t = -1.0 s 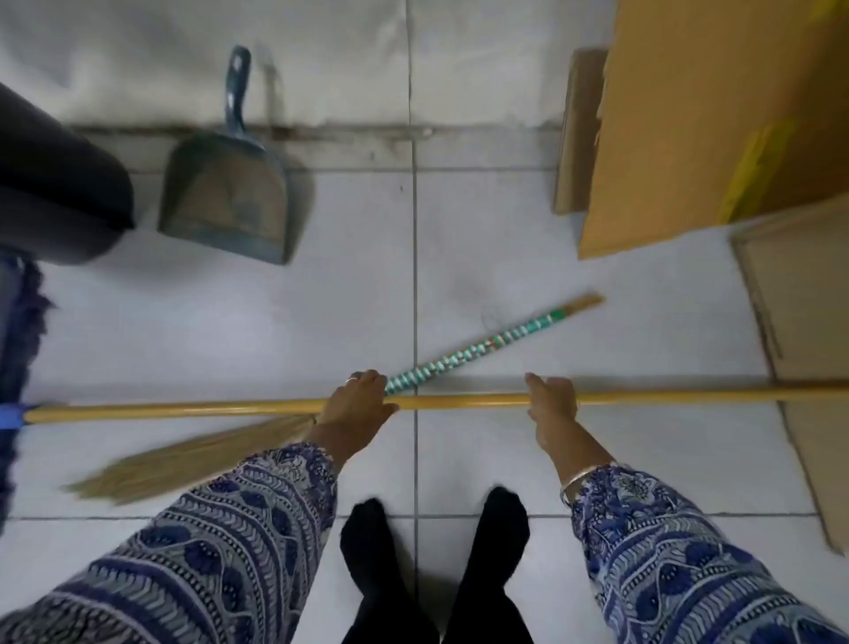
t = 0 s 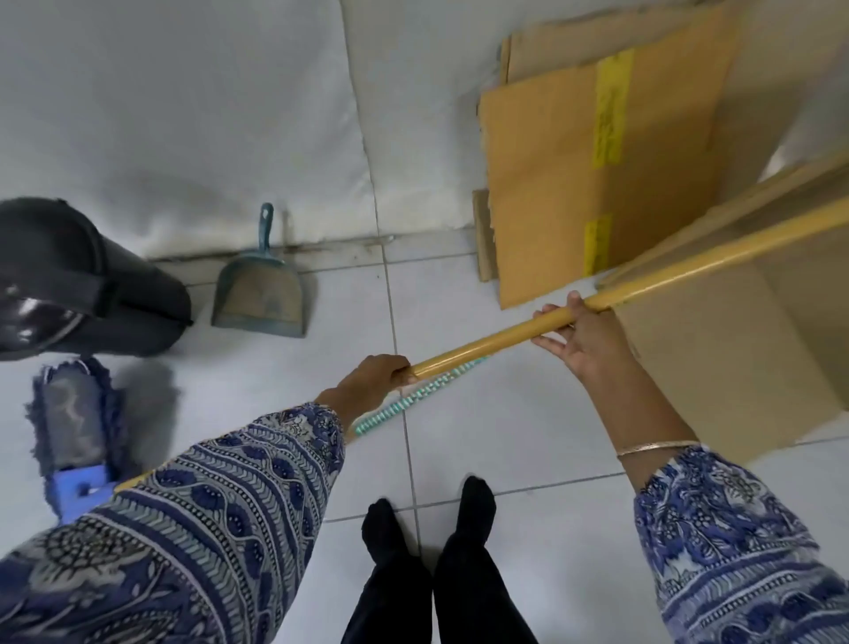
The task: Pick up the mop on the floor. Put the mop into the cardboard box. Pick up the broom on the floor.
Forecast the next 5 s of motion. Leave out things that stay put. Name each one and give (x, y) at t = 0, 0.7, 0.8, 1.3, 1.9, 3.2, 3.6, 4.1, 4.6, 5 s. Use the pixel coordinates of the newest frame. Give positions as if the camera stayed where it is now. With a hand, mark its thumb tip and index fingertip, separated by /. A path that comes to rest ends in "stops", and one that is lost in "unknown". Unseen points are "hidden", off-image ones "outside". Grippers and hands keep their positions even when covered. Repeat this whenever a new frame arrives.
blue mop with yellow handle: (464, 355) hidden hidden hidden hidden outside (597, 366) stops

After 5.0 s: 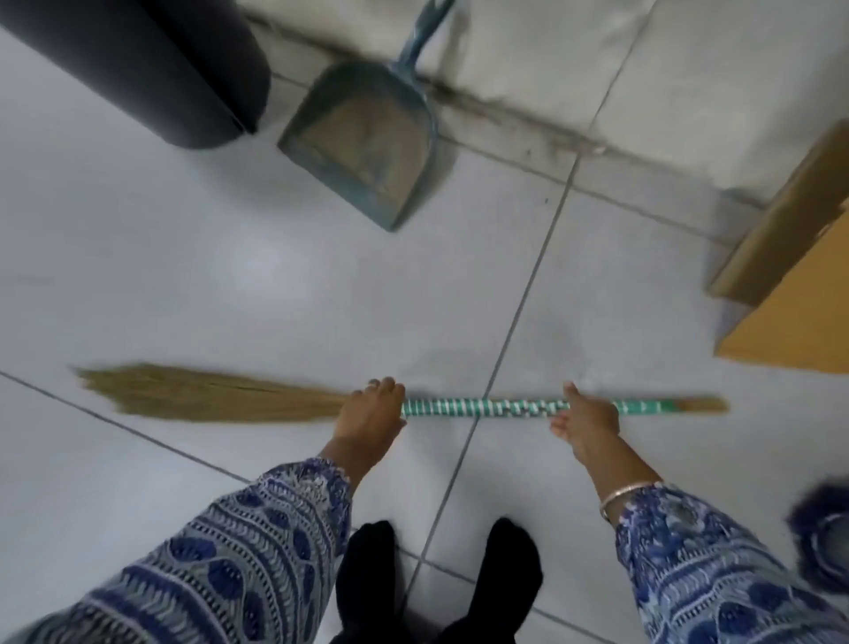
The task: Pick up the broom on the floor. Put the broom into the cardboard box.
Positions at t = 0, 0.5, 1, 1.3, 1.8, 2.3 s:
left hand: (401, 418)/(397, 394) (380, 419)/(403, 407) unknown
right hand: (559, 379)/(562, 398) (580, 375)/(593, 387) unknown

